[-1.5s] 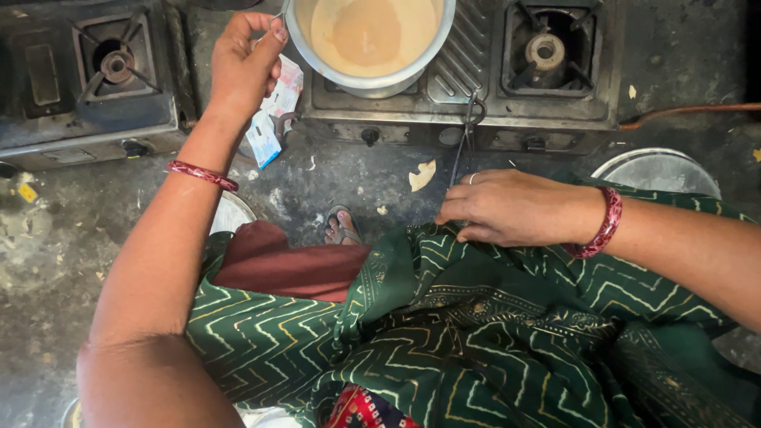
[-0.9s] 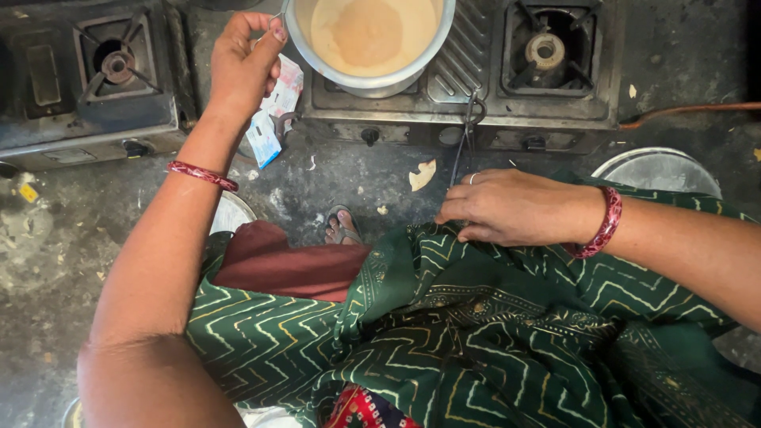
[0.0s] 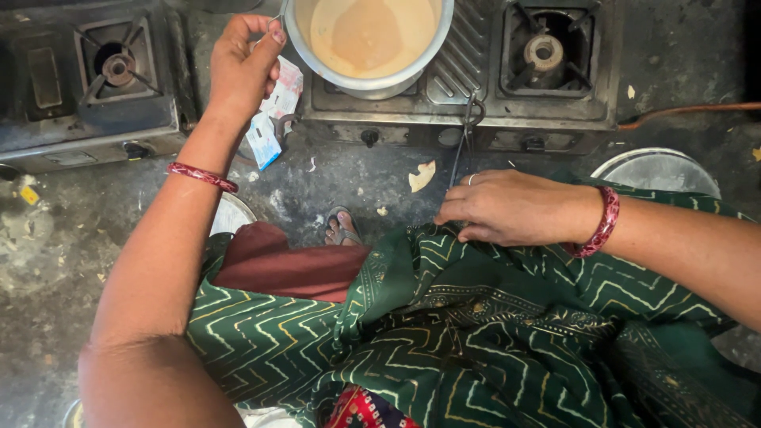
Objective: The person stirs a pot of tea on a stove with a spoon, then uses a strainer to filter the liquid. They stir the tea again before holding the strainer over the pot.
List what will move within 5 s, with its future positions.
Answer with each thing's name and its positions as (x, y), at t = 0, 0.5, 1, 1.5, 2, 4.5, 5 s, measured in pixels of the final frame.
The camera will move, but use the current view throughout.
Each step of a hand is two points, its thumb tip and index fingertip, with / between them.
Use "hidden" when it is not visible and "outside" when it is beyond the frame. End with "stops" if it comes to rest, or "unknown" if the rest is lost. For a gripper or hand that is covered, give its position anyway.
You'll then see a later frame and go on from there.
right hand: (463, 245)/(435, 222) (464, 246)/(435, 223) (464, 245)/(434, 222) (466, 246)/(435, 223) (479, 248)/(444, 218) outside (431, 283)/(377, 271)

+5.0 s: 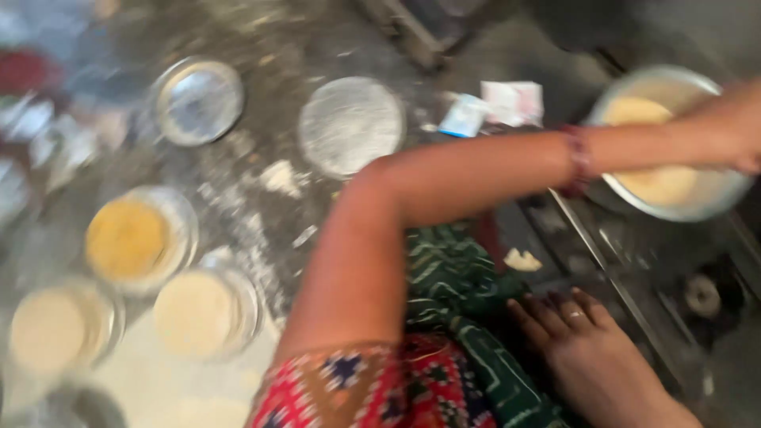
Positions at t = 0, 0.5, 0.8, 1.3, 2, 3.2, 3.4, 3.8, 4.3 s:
small metal tea strainer: hidden hidden (664, 129) (696, 143) (618, 143) (721, 125) (676, 84) (648, 154) (618, 104)
left hand: outside (751, 41)/(723, 41) (659, 90)/(650, 91) (677, 115)/(676, 113) (625, 104)/(616, 99) (697, 102)/(700, 99) (655, 65)/(661, 62) (659, 120)/(650, 121) (614, 75)/(614, 71)
right hand: (551, 343)/(519, 292) (616, 349)/(615, 309) (610, 353)/(601, 312) (604, 354)/(597, 312) (602, 360)/(594, 317) (595, 357)/(588, 317) stops

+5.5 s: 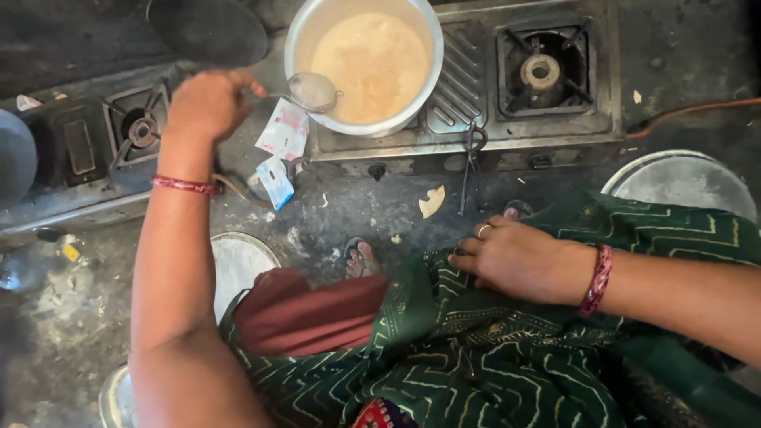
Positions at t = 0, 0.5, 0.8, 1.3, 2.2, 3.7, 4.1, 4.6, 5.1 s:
small metal tea strainer: (309, 92) (313, 80) (318, 78) (323, 36) (297, 20) (317, 22) stops
left hand: (254, 95)/(260, 83) (243, 99)/(252, 83) (250, 96)/(255, 78) (295, 106)/(305, 90) (282, 96)/(287, 79) (302, 93)/(305, 76) stops
right hand: (485, 288)/(452, 261) (483, 285)/(452, 260) (483, 285)/(452, 263) (472, 280)/(445, 266) (476, 265)/(449, 251) (454, 278)/(428, 244) (452, 279)/(430, 246) (453, 276)/(431, 245) (456, 273)/(430, 241)

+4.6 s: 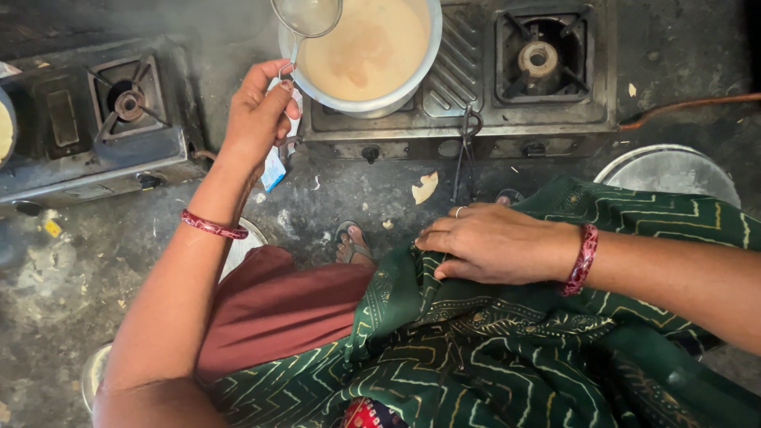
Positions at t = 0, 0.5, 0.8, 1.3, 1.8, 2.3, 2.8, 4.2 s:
right hand: (441, 279)/(419, 247) (444, 277)/(419, 242) (444, 276)/(419, 241) (446, 275)/(421, 240) (445, 274)/(420, 241) (446, 274)/(421, 241) (447, 273)/(422, 239) (452, 268)/(424, 233)

